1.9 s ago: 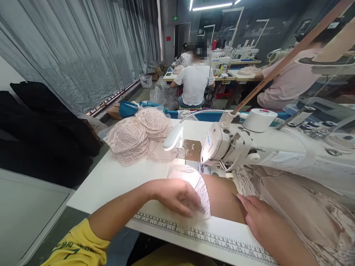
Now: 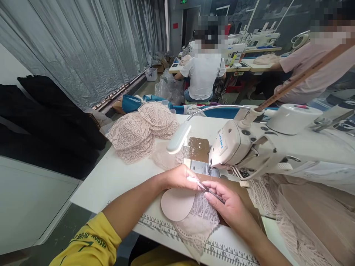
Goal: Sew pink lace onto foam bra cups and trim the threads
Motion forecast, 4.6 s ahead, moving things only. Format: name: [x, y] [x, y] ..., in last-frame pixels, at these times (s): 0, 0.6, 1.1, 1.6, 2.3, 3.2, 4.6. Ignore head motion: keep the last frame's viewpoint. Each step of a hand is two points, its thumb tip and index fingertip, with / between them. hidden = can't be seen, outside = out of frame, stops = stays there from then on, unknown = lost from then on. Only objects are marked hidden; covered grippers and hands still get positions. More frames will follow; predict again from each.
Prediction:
black thread snips: [214, 194] [213, 191] [211, 193] [213, 190] [207, 193] [209, 193] [220, 201]
pink lace bra cup: [190, 212] [189, 213] [190, 214] [189, 217] [192, 219] [193, 223] [204, 237]
left hand: [204, 191]/[200, 190] [201, 188]/[202, 187] [202, 192]/[200, 191] [198, 196]/[199, 193] [203, 196]/[201, 194] [205, 200]/[197, 198] [202, 200]/[196, 194]
right hand: [205, 192]/[200, 184] [208, 190]/[203, 186] [205, 193]/[200, 186] [207, 189]/[202, 187] [205, 194]/[198, 189] [204, 192]/[200, 194] [207, 198]/[203, 198]

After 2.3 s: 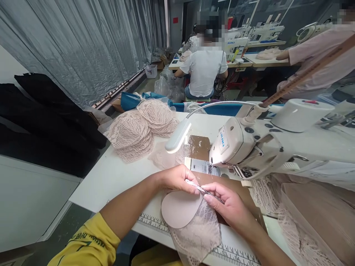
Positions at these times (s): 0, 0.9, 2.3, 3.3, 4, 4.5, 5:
black thread snips: [207, 193] [209, 193] [219, 197] [226, 192] [210, 186] [213, 185] [208, 185]
pink lace bra cup: [191, 219] [193, 224] [204, 238] [239, 241] [229, 243] [231, 241] [231, 241]
pink lace bra cup: [166, 156] [166, 156] [166, 156] [183, 207] [172, 207] [174, 210] [178, 211]
left hand: [203, 196]/[201, 193] [206, 199]/[197, 198] [202, 199]/[196, 193] [192, 174]/[187, 176] [196, 193]/[197, 181] [204, 191]/[201, 190] [206, 194]/[195, 192]
right hand: [205, 194]/[198, 188] [204, 192]/[200, 193] [207, 197]/[203, 197] [215, 194]/[216, 194] [200, 187]/[195, 186] [209, 185]/[204, 180] [204, 186]/[202, 186]

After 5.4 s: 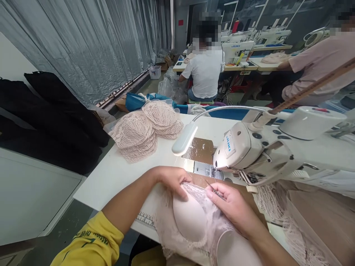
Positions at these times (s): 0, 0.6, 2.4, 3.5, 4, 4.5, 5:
black thread snips: [216, 192] [219, 190] hidden hidden [279, 234] [193, 187] [222, 196]
pink lace bra cup: [235, 245] [234, 246] [238, 244] hidden [241, 246] [177, 202] [156, 105]
pink lace bra cup: [186, 216] [186, 208] [185, 211] [180, 219] [179, 225] [149, 212] [125, 116]
left hand: [189, 202]/[189, 193] [205, 193]/[202, 187] [200, 166]/[203, 183] [190, 200]/[203, 180] [186, 202]/[186, 197] [151, 213]/[149, 206] [130, 122]/[131, 119]

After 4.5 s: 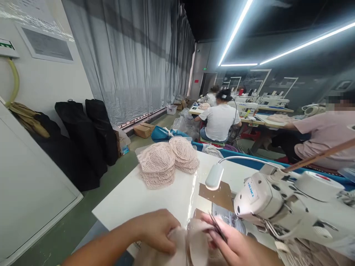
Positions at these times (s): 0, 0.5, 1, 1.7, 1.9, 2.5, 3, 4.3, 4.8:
black thread snips: [219, 228] [249, 250] outside outside outside outside outside outside outside
pink lace bra cup: [201, 242] [183, 141] [184, 147] stops
pink lace bra cup: [166, 250] [157, 144] [159, 155] stops
pink lace and mesh piece: hidden hidden hidden outside outside outside [198, 230] [201, 232] [158, 206]
left hand: [171, 250]/[170, 241] [162, 151]/[164, 148] [170, 170]/[168, 152] outside outside outside outside [201, 260]/[198, 254] outside/[205, 239]
right hand: [204, 222]/[196, 213] [186, 153]/[182, 146] outside/[264, 256] outside outside outside outside unknown

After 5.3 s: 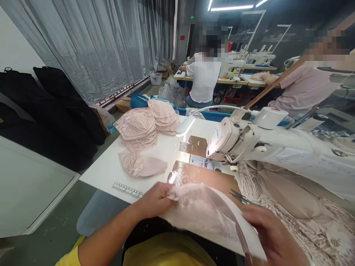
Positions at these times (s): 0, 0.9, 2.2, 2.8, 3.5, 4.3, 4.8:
pink lace bra cup: [208, 214] [203, 223] [220, 210] [216, 223] [201, 219] [201, 223] [204, 222]
left hand: [180, 199]/[183, 205] [204, 207]/[198, 219] [205, 173]/[207, 161] [200, 214]/[201, 212] [198, 203]/[198, 206] [204, 205]/[199, 210] [215, 217]/[206, 212]
right hand: [238, 226]/[239, 214] [222, 216]/[206, 231] [236, 208]/[230, 202] [228, 212]/[225, 219] [210, 205]/[208, 211] [208, 202]/[207, 211] [213, 201]/[217, 213]

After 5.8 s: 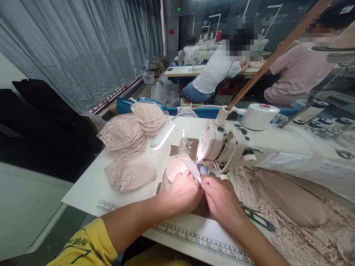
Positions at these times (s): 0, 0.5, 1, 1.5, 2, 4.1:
pink lace and mesh piece: [129, 176] [129, 176] [129, 176] [129, 176] [129, 176] outside
pink lace bra cup: [182, 174] [182, 181] [182, 173] [181, 169] [161, 181] [124, 186]
left hand: [201, 190]/[197, 194] [196, 179]/[198, 177] [195, 174]/[199, 171] [193, 174]/[197, 165] [171, 199]/[173, 178] [151, 222]/[159, 196]
right hand: [209, 189]/[201, 191] [213, 187]/[198, 178] [210, 186]/[197, 175] [209, 183]/[198, 175] [204, 184]/[199, 176] outside

